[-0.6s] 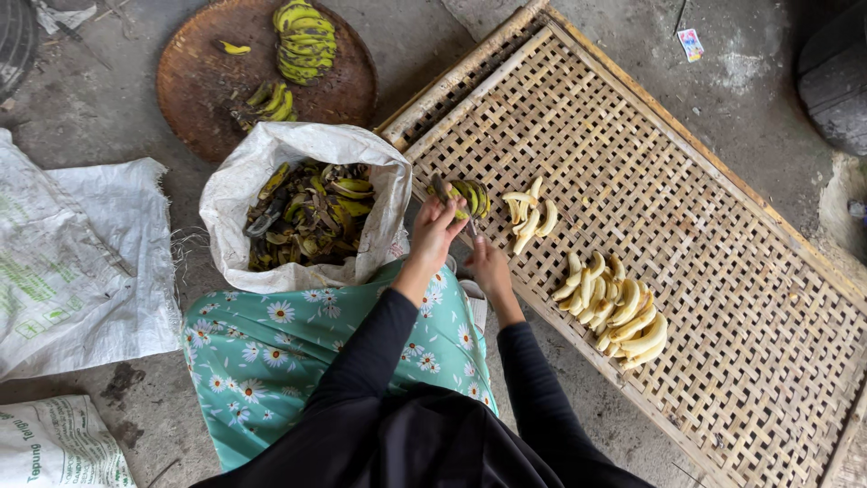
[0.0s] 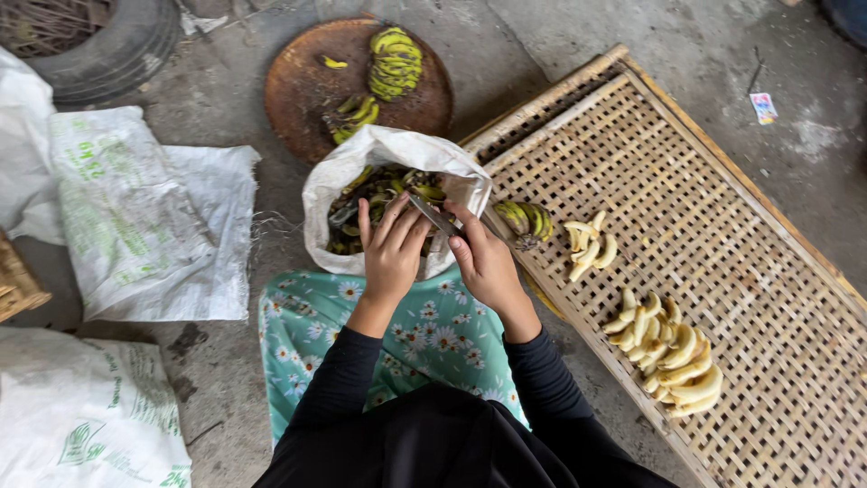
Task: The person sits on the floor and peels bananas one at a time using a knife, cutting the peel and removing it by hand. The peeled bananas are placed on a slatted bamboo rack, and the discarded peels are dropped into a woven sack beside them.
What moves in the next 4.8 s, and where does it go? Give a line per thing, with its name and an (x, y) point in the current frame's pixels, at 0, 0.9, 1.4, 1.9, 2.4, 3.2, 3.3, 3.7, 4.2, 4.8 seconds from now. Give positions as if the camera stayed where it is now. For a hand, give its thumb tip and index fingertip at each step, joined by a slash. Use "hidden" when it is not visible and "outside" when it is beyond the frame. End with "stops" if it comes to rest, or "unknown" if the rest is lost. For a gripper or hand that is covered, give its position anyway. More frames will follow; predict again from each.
kitchen knife: (436, 218) (399, 202) (405, 201) (419, 201) (388, 215) (422, 194) (432, 200) (382, 239) (368, 252) (368, 250)
small banana: (456, 213) (351, 215) (360, 209) (386, 207) (375, 223) (339, 194) (374, 194) (364, 225) stops
left hand: (424, 226)/(428, 212) (322, 225)/(325, 204) (362, 215)/(352, 194) (377, 213)/(376, 192) (390, 220)/(391, 213) (344, 206)/(335, 180) (360, 211)/(343, 180) (314, 188)/(335, 190) (310, 186)/(334, 184) (315, 195)/(341, 199)
right hand: (449, 237)/(450, 202) (404, 188)/(395, 206) (385, 217)/(385, 206) (400, 221)/(400, 223) (400, 224)/(393, 209) (417, 200)/(430, 183) (426, 196)/(422, 179) (393, 253)/(386, 218) (387, 266)/(372, 233) (387, 262)/(374, 231)

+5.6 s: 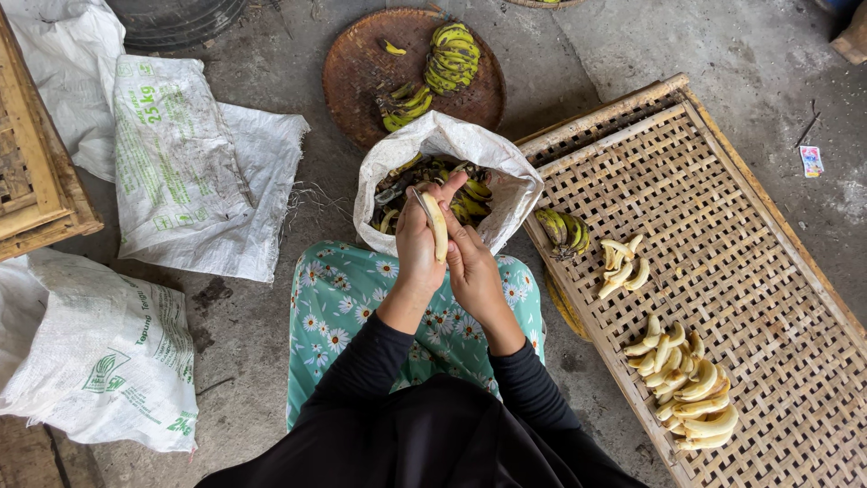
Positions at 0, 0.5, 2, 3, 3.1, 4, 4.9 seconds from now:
kitchen knife: (425, 210) (544, 221) (572, 263) (563, 268) (573, 273) (508, 243) (428, 213)
small banana: (436, 225) (495, 225) (650, 294) stops
small green banana: hidden hidden hidden (553, 212) (550, 216) (500, 218) (427, 242)
left hand: (409, 187)/(440, 192) (518, 204)/(522, 196) (557, 256)/(563, 236) (576, 208)/(537, 197) (563, 210)/(529, 210) (485, 201)/(504, 213) (416, 228)/(430, 208)
right hand: (445, 242)/(444, 206) (538, 234)/(564, 215) (567, 278)/(571, 282) (558, 284)/(563, 286) (564, 290)/(566, 295) (509, 257)/(539, 211) (446, 227)/(447, 222)

